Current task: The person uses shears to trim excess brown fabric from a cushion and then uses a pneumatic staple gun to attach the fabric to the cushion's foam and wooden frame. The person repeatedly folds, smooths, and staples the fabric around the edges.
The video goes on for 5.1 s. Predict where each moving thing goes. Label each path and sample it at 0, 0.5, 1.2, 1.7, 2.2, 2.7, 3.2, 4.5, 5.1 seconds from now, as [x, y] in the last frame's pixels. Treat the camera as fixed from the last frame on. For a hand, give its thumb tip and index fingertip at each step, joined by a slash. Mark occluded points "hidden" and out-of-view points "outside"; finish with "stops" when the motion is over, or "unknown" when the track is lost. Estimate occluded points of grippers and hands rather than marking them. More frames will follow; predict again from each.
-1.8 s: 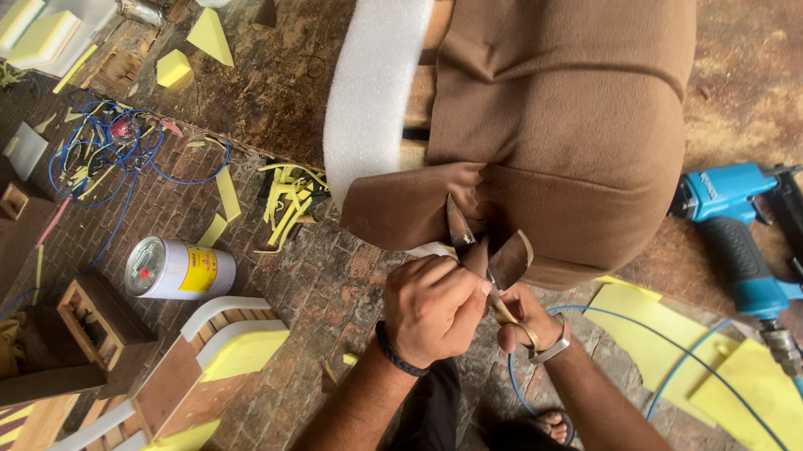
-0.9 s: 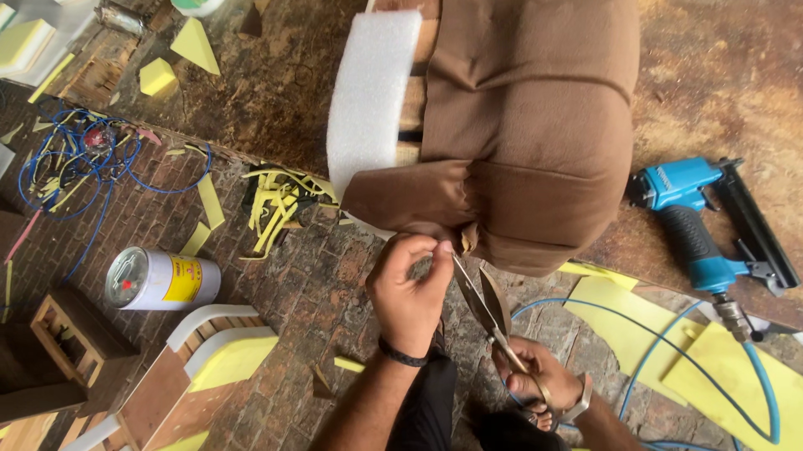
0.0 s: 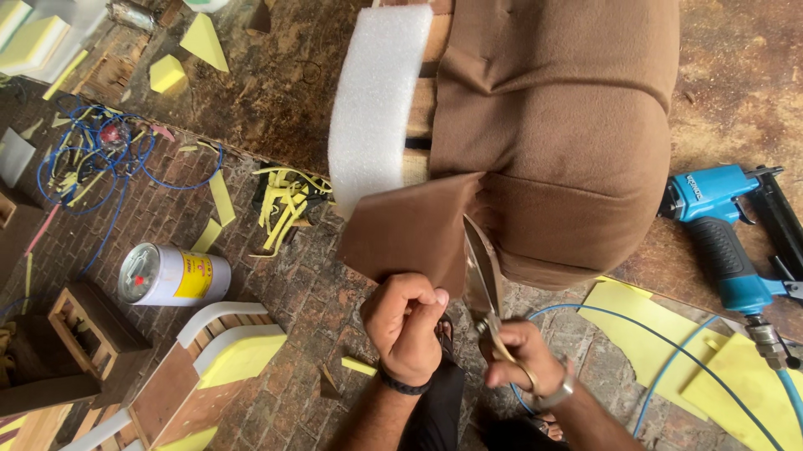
brass-handled shears: [491, 326] [483, 295] [496, 305] [426, 300] [325, 227] [396, 149] [408, 148] [421, 154] [637, 281]
wide brown fabric offcut: [408, 236] [412, 241] [452, 274] [275, 97] [293, 85] stops
narrow brown fabric strip: hidden hidden hidden hidden [484, 118] [485, 85] [475, 75] [375, 33] hidden
left hand: [437, 290]/[430, 303] [437, 300]/[433, 312] [448, 332]/[449, 351] [322, 164]/[286, 130] [503, 135]/[489, 135] [490, 137]/[472, 146] [472, 142]/[458, 152] [415, 77]/[400, 59] [522, 207]/[534, 113]
right hand: [486, 380]/[492, 365] [484, 365]/[485, 366] [519, 361]/[488, 363] [498, 385]/[483, 397] [480, 358]/[442, 365] [494, 258]/[475, 300] [492, 230]/[482, 272] [496, 249]/[504, 285] [644, 356]/[635, 390]

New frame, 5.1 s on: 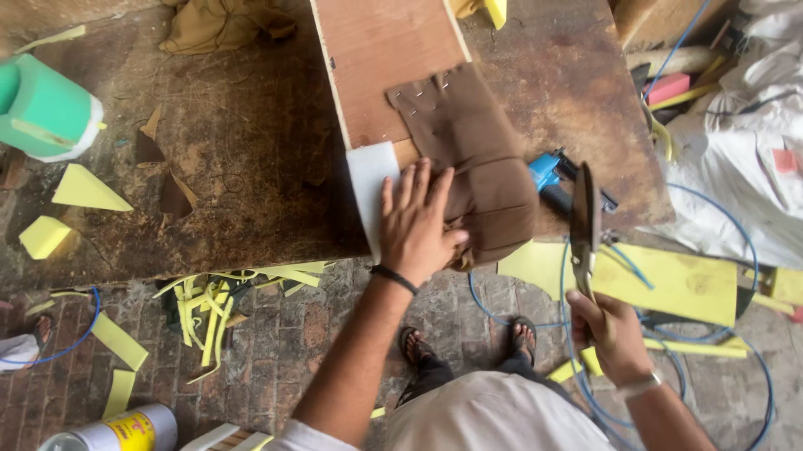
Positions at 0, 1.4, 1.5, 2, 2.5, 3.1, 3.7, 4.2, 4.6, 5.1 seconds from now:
brass-handled shears: [582, 257] [563, 107] stops
blue pneumatic staple gun: [556, 183] [570, 304] [523, 296] [503, 260] [498, 264] [531, 292] [529, 299] [507, 298] [510, 304] [499, 304]
left hand: [463, 235]/[444, 167] [422, 171]/[417, 151] [414, 173]/[417, 156] [413, 169]/[420, 153] [406, 164]/[416, 148] [409, 160]/[423, 151] [413, 157]/[427, 149] [415, 156]/[432, 153] stops
right hand: [570, 295]/[574, 318] [552, 336]/[556, 319] [514, 327]/[523, 317] [497, 289]/[506, 281] [493, 301]/[506, 295] [515, 322]/[517, 312] [504, 320]/[504, 291] [475, 316]/[476, 287] [485, 323]/[487, 311] [477, 322]/[480, 302]

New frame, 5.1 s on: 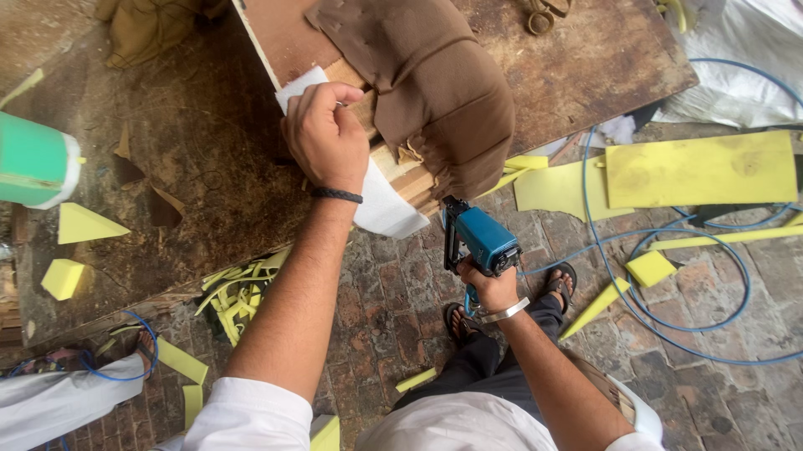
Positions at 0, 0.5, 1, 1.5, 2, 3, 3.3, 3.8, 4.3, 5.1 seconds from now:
blue pneumatic staple gun: [479, 239] [483, 234] [570, 164] [564, 110] [632, 121] stops
padded wooden furniture frame with brown cushion: [380, 63] [380, 63] [380, 63] [357, 14] [357, 42] [283, 111] [267, 174] [263, 170] [263, 167] [299, 176]
narrow brown fabric strip: [240, 146] [240, 146] [240, 146] [240, 146] [240, 146] [240, 146] [240, 146] [342, 34] [378, 59] [378, 59]
left hand: [334, 97]/[353, 92] [340, 96]/[354, 87] [348, 101]/[356, 88] [377, 136]/[359, 108] [339, 205]/[316, 186] [283, 280]/[239, 260] [195, 347]/[152, 329] [363, 252]/[298, 245] [363, 252]/[302, 235] [327, 317]/[293, 278]
right hand: [463, 263]/[463, 243] [470, 263]/[478, 256] [571, 198]/[579, 168] [566, 136]/[550, 107] [503, 163]/[479, 118] [396, 199]/[423, 162] [390, 357]/[377, 283] [346, 58]/[344, 52] outside outside

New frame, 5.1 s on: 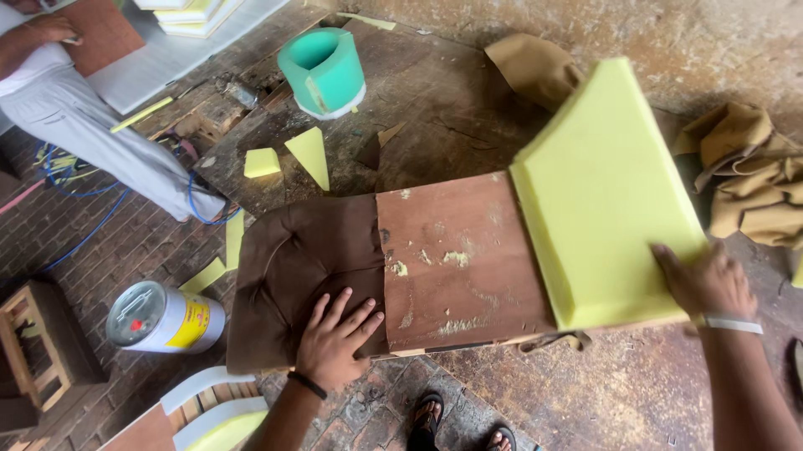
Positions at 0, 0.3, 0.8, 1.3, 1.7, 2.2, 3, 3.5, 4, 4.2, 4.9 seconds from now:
padded wooden furniture frame with brown cushion: [458, 261] [468, 261] [439, 193] [425, 182] [413, 187] [406, 188] [435, 140] stops
tufted brown fabric cover with tan backing: [533, 69] [533, 69] [533, 69] [533, 69] [610, 300] [756, 366] [702, 405] [510, 166] [403, 309] [390, 303] [401, 295]
left hand: [367, 356]/[381, 314] [336, 274]/[367, 255] [404, 175]/[417, 162] [427, 270]/[434, 238] [462, 301]/[450, 251] [495, 341]/[480, 293] [559, 325]/[566, 322] [347, 110]/[345, 118] [264, 236]/[280, 230] [303, 208]/[290, 215] [299, 217]/[297, 225]
right hand: [654, 248]/[722, 247] [647, 401]/[706, 431] [394, 412]/[406, 374] [554, 379]/[558, 379] [554, 390]/[611, 364] [620, 367]/[651, 339] [643, 433]/[710, 415] [690, 339]/[702, 334] outside outside/[512, 439] [398, 426]/[426, 345]

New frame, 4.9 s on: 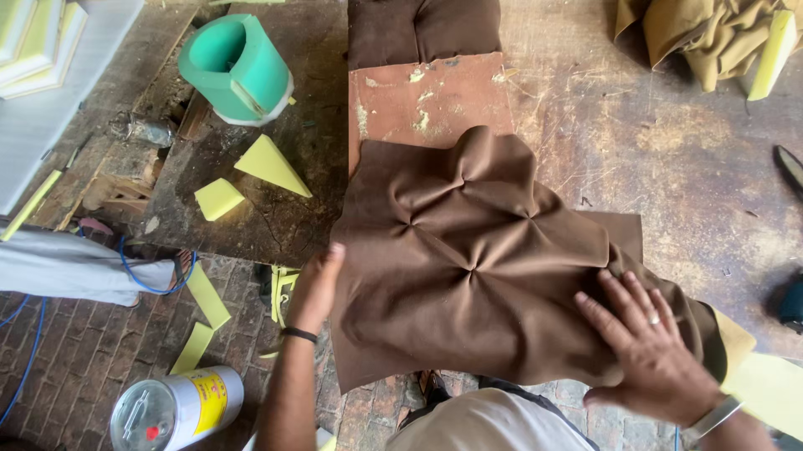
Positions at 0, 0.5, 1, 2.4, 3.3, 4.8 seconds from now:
tufted brown fabric cover with tan backing: [502, 263] [506, 249] [504, 243] [510, 253] [451, 236] [517, 254]
left hand: [332, 246]/[327, 258] [330, 271]/[326, 279] [483, 213]/[489, 191] [367, 162]/[346, 160] [345, 289]/[347, 302] [335, 258]/[339, 258]
right hand: [582, 381]/[576, 290] [590, 338]/[591, 324] [697, 250]/[681, 270] [464, 294]/[460, 231] [377, 281]/[385, 233] [422, 255]/[433, 222]

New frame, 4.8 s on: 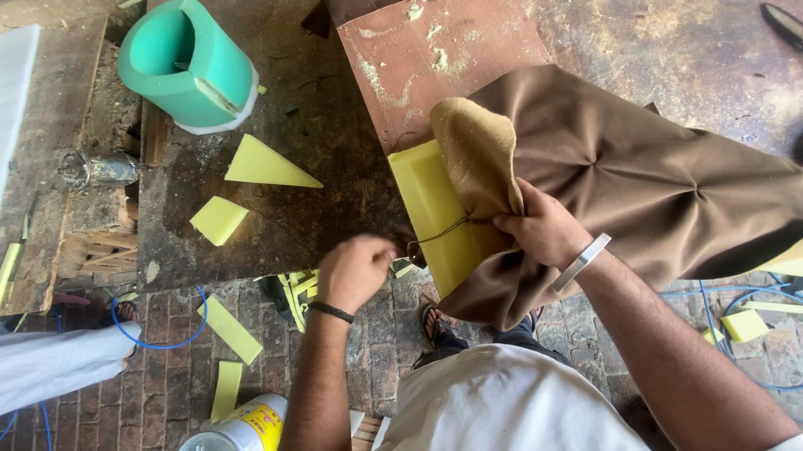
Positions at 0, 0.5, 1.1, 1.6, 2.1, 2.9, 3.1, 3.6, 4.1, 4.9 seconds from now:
blue pneumatic staple gun: outside outside outside outside [787, 173] [463, 202] [494, 181] [516, 172] [531, 169] [535, 194]
tufted brown fabric cover with tan backing: [602, 194] [613, 192] [625, 216] [659, 185] [644, 186] [631, 165] [623, 174] [606, 233] [616, 215] [614, 219]
left hand: [393, 252]/[394, 251] [464, 216]/[462, 213] [504, 220]/[494, 192] [782, 189]/[759, 145] [767, 196]/[740, 160] [566, 288]/[547, 260] [561, 302]/[555, 278] [448, 230]/[441, 234] [439, 223]/[437, 221] [436, 218]/[437, 218]
right hand: [499, 222]/[495, 184] [498, 217]/[499, 178] outside [789, 197]/outside [776, 169]/[779, 182] [524, 247]/[493, 184] [512, 228]/[511, 171] [544, 206]/[536, 183] [568, 190]/[583, 176] [567, 204]/[567, 187]

